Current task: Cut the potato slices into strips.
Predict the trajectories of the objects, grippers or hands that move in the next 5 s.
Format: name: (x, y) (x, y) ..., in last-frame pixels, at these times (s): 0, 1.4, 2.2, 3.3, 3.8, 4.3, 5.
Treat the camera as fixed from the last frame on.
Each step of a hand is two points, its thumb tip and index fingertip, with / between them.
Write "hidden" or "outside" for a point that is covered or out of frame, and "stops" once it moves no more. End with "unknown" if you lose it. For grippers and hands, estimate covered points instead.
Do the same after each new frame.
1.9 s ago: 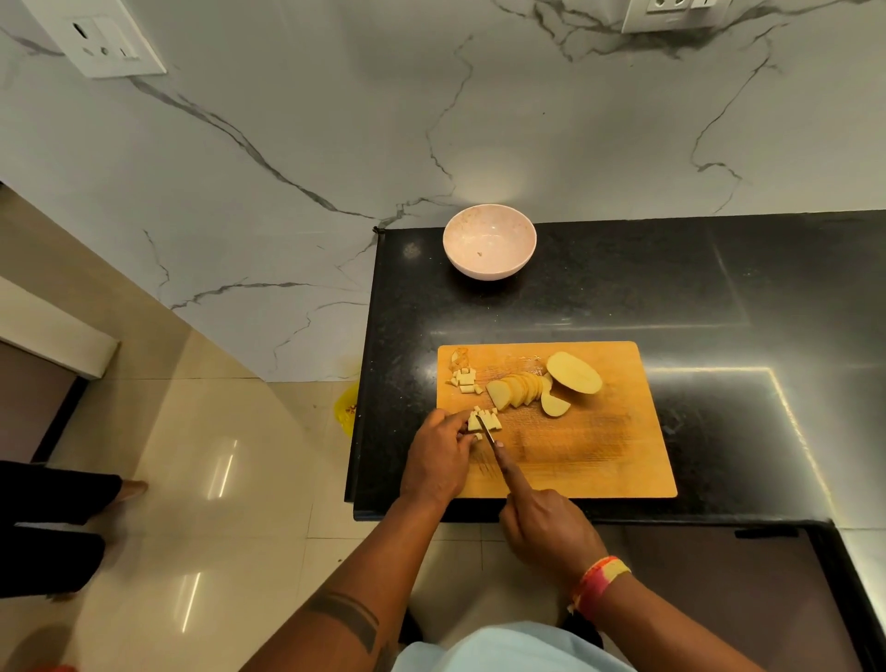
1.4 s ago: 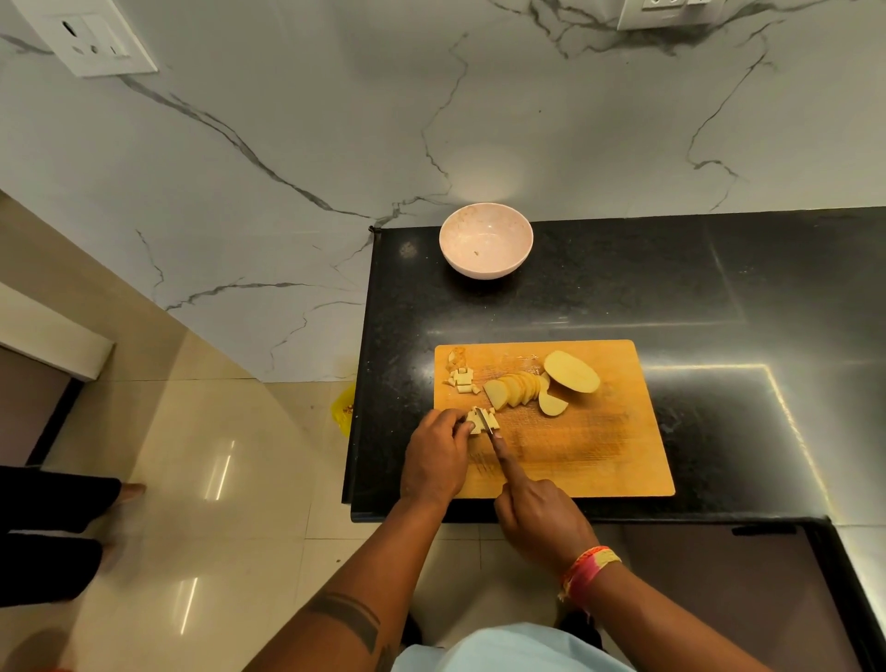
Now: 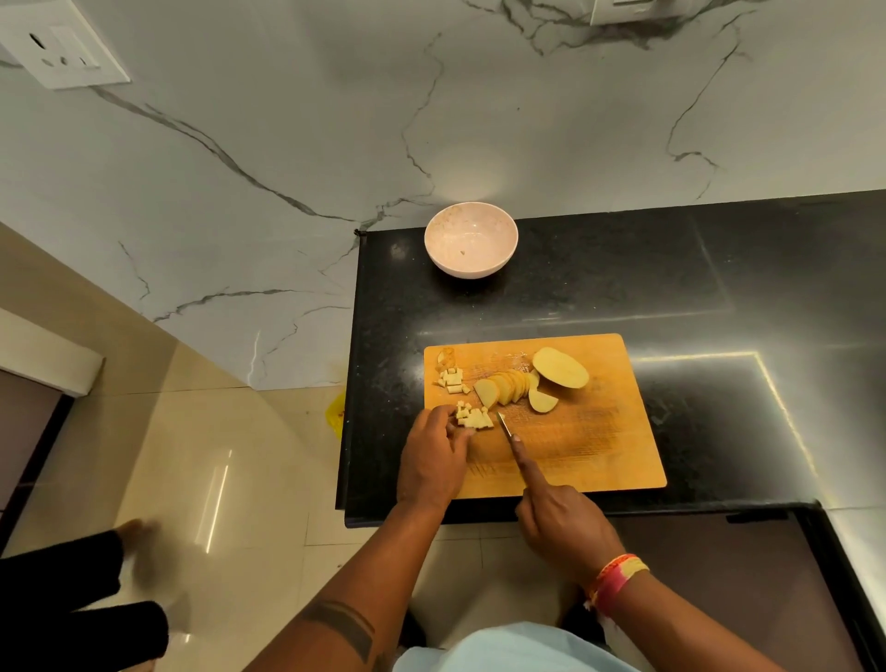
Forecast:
small kitchen knife: (511, 436) (496, 425) (530, 408) (514, 449) (513, 441) (504, 430) (517, 467)
bunch of cut potato pieces: (473, 417) (463, 394) hidden hidden hidden hidden hidden
potato slice: (486, 392) (486, 392) (495, 388) (493, 440) (494, 431) stops
left hand: (470, 425)/(457, 406) (468, 410)/(461, 408) (504, 393)/(487, 360) (499, 453)/(488, 417) (497, 440)/(486, 407) (494, 433)/(485, 401) (496, 432)/(485, 404)
right hand: (520, 496)/(523, 432) (504, 485)/(510, 423) (534, 466)/(539, 405) (520, 506)/(525, 443) (520, 495)/(526, 435) (510, 482)/(515, 424) (527, 537)/(534, 467)

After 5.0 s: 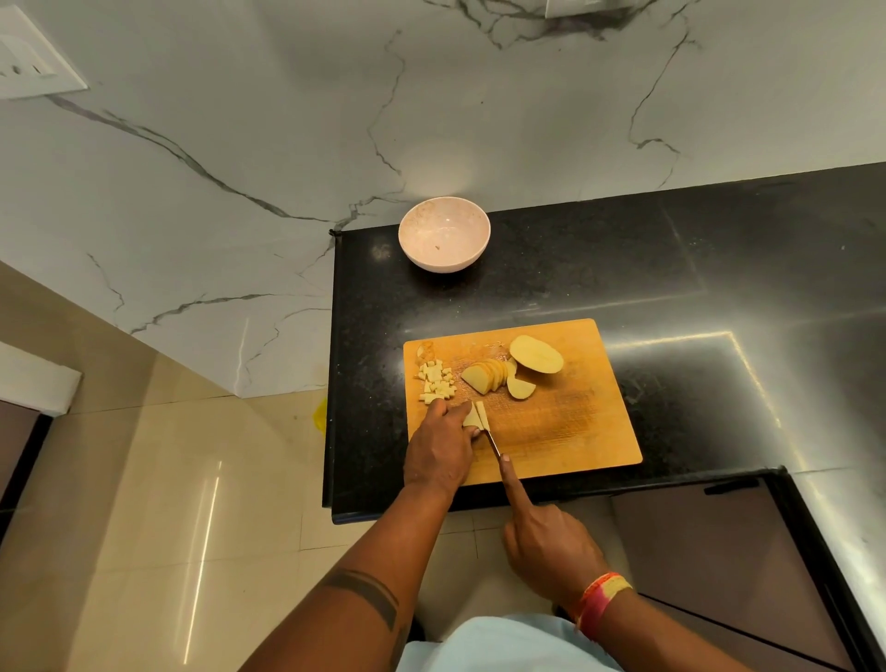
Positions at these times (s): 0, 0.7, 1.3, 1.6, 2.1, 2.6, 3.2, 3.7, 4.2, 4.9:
small kitchen knife: (497, 452) (476, 417) (495, 454) (478, 427) (481, 440) (506, 428) (518, 416) (512, 426) (503, 426) (493, 433)
left hand: (476, 420)/(465, 393) (468, 419)/(463, 396) (466, 422)/(463, 401) (461, 422)/(461, 404) (462, 421)/(461, 401) (494, 419)/(462, 378) (499, 416)/(466, 389) (483, 417)/(482, 387) stops
right hand: (510, 518)/(514, 450) (483, 466)/(484, 411) (510, 513)/(511, 448) (490, 481)/(491, 423) (496, 497)/(494, 436) (519, 483)/(516, 421) (528, 466)/(527, 410) (521, 481)/(520, 422) (510, 484)/(515, 424) (503, 497)/(507, 432)

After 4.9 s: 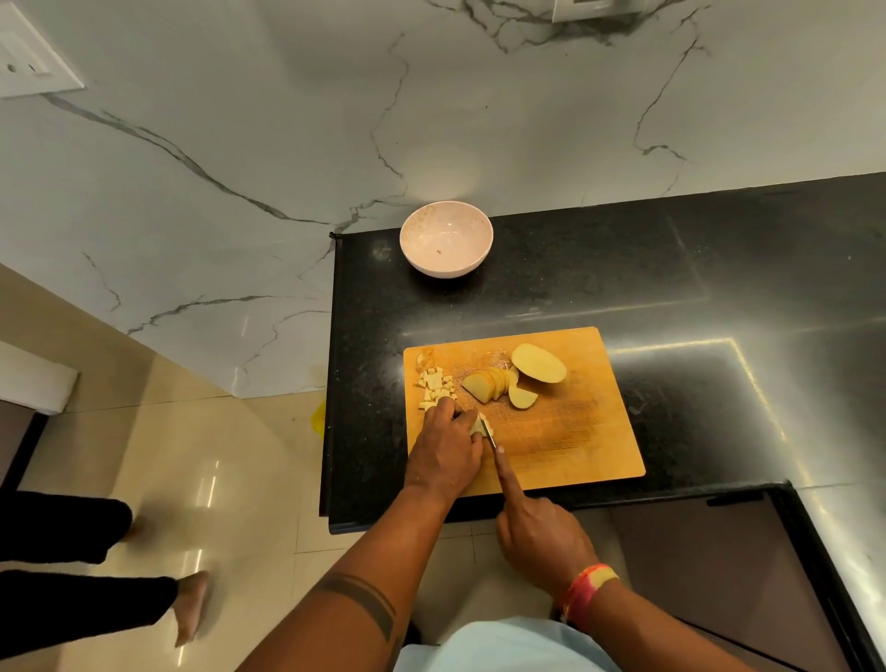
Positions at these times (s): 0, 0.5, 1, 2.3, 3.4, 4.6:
small kitchen knife: (494, 445) (502, 460) (480, 424) (480, 442) (474, 441) (459, 419)
potato slice: (480, 425) (478, 426) (476, 425) (478, 426) (477, 427) (448, 409)
left hand: (481, 427)/(472, 401) (479, 431)/(469, 401) (472, 427)/(467, 404) (467, 427)/(461, 407) (460, 429)/(457, 413) (446, 415)/(437, 410)
right hand: (503, 511)/(509, 444) (516, 524)/(520, 456) (488, 478)/(491, 421) (491, 502)/(493, 439) (486, 497)/(485, 438) (463, 479)/(467, 419)

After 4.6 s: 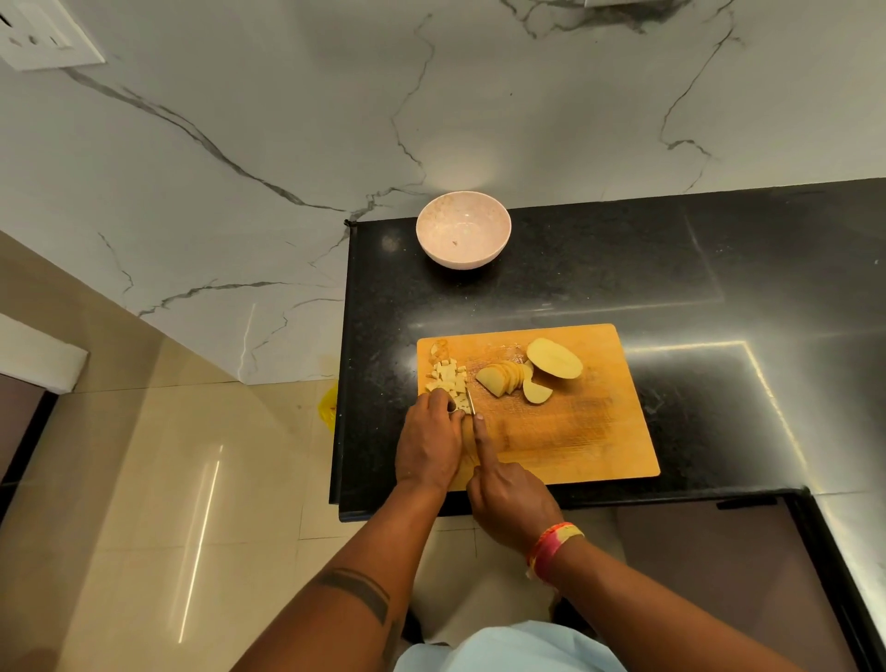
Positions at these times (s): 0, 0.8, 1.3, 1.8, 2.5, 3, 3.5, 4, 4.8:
small kitchen knife: (473, 412) (525, 391) (529, 396) (525, 412) (523, 439) (517, 438) (507, 434) (519, 460) (507, 444)
potato slice: (490, 380) (493, 379) (495, 378) (491, 404) (499, 431) stops
left hand: (459, 407)/(450, 401) (504, 382)/(492, 353) (498, 387)/(496, 358) (487, 399)/(486, 389) (507, 437)/(494, 401) (498, 435)/(492, 403) (498, 434)/(494, 407) (495, 435)/(491, 413) (491, 434)/(490, 417)
right hand: (475, 472)/(481, 412) (525, 449)/(534, 390) (525, 455)/(536, 397) (527, 470)/(535, 410) (530, 491)/(532, 432) (525, 498)/(529, 436) (515, 493)/(519, 431) (528, 523)/(533, 455) (515, 506)/(519, 442)

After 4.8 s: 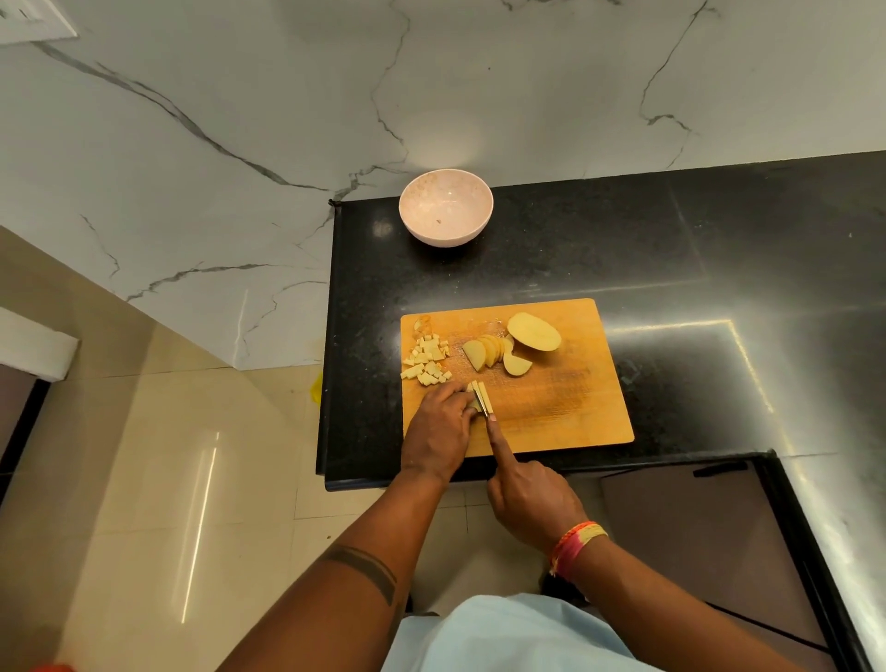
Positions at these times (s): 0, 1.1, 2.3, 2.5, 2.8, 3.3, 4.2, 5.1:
small kitchen knife: (486, 413) (476, 412) (518, 411) (520, 418) (508, 414) (507, 408) (509, 418) (508, 429)
left hand: (471, 404)/(470, 389) (466, 408)/(469, 402) (492, 403)/(472, 377) (480, 405)/(479, 378) (487, 406)/(467, 377) (485, 401)/(469, 376) (485, 402)/(483, 377) (488, 405)/(478, 373)
right hand: (494, 472)/(497, 411) (490, 464)/(488, 407) (526, 463)/(526, 405) (524, 469)/(526, 413) (514, 465)/(521, 407) (514, 464)/(518, 405) (513, 471)/(518, 412) (518, 486)/(520, 424)

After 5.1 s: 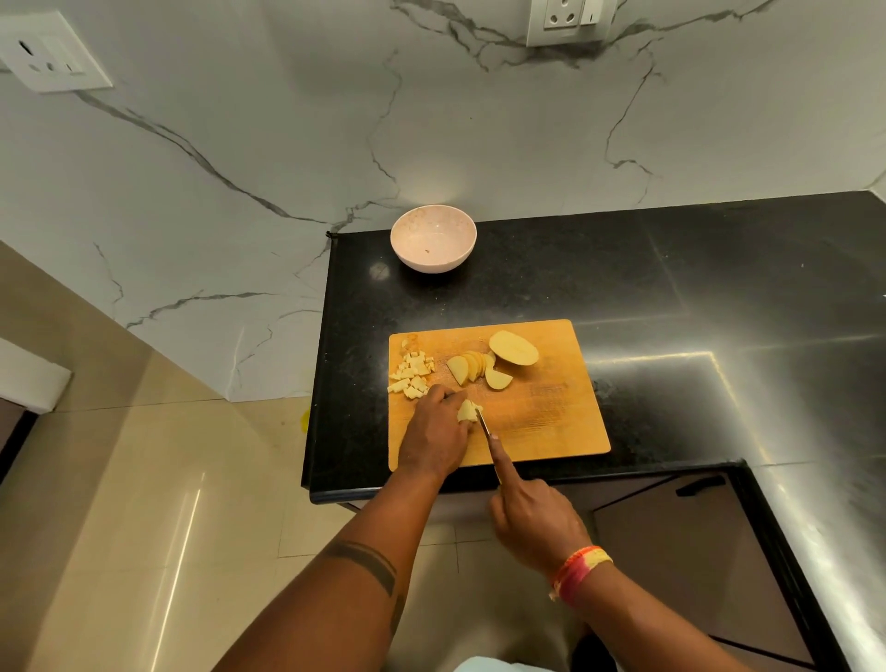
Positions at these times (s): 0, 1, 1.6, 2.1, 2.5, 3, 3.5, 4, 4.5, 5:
small kitchen knife: (487, 435) (481, 429) (469, 423) (470, 427) (459, 415) (481, 433) (468, 418) (453, 399) (474, 393) (487, 384)
potato slice: (469, 410) (463, 410) (465, 410) (463, 411) (465, 407) (463, 408) (455, 409) (434, 404) hidden hidden
left hand: (469, 415)/(461, 385) (464, 417)/(455, 387) (458, 410)/(453, 389) (453, 419)/(451, 393) (452, 411)/(451, 395) (450, 409)/(445, 392) (452, 415)/(443, 393) (441, 403)/(436, 395) (444, 379)/(439, 371) (464, 368)/(462, 346)
right hand: (497, 490)/(499, 430) (491, 484)/(493, 424) (479, 476)/(480, 420) (478, 479)/(479, 422) (467, 466)/(467, 414) (494, 493)/(495, 430) (463, 475)/(472, 416) (453, 449)/(461, 398) (476, 449)/(484, 391) (489, 438)/(497, 385)

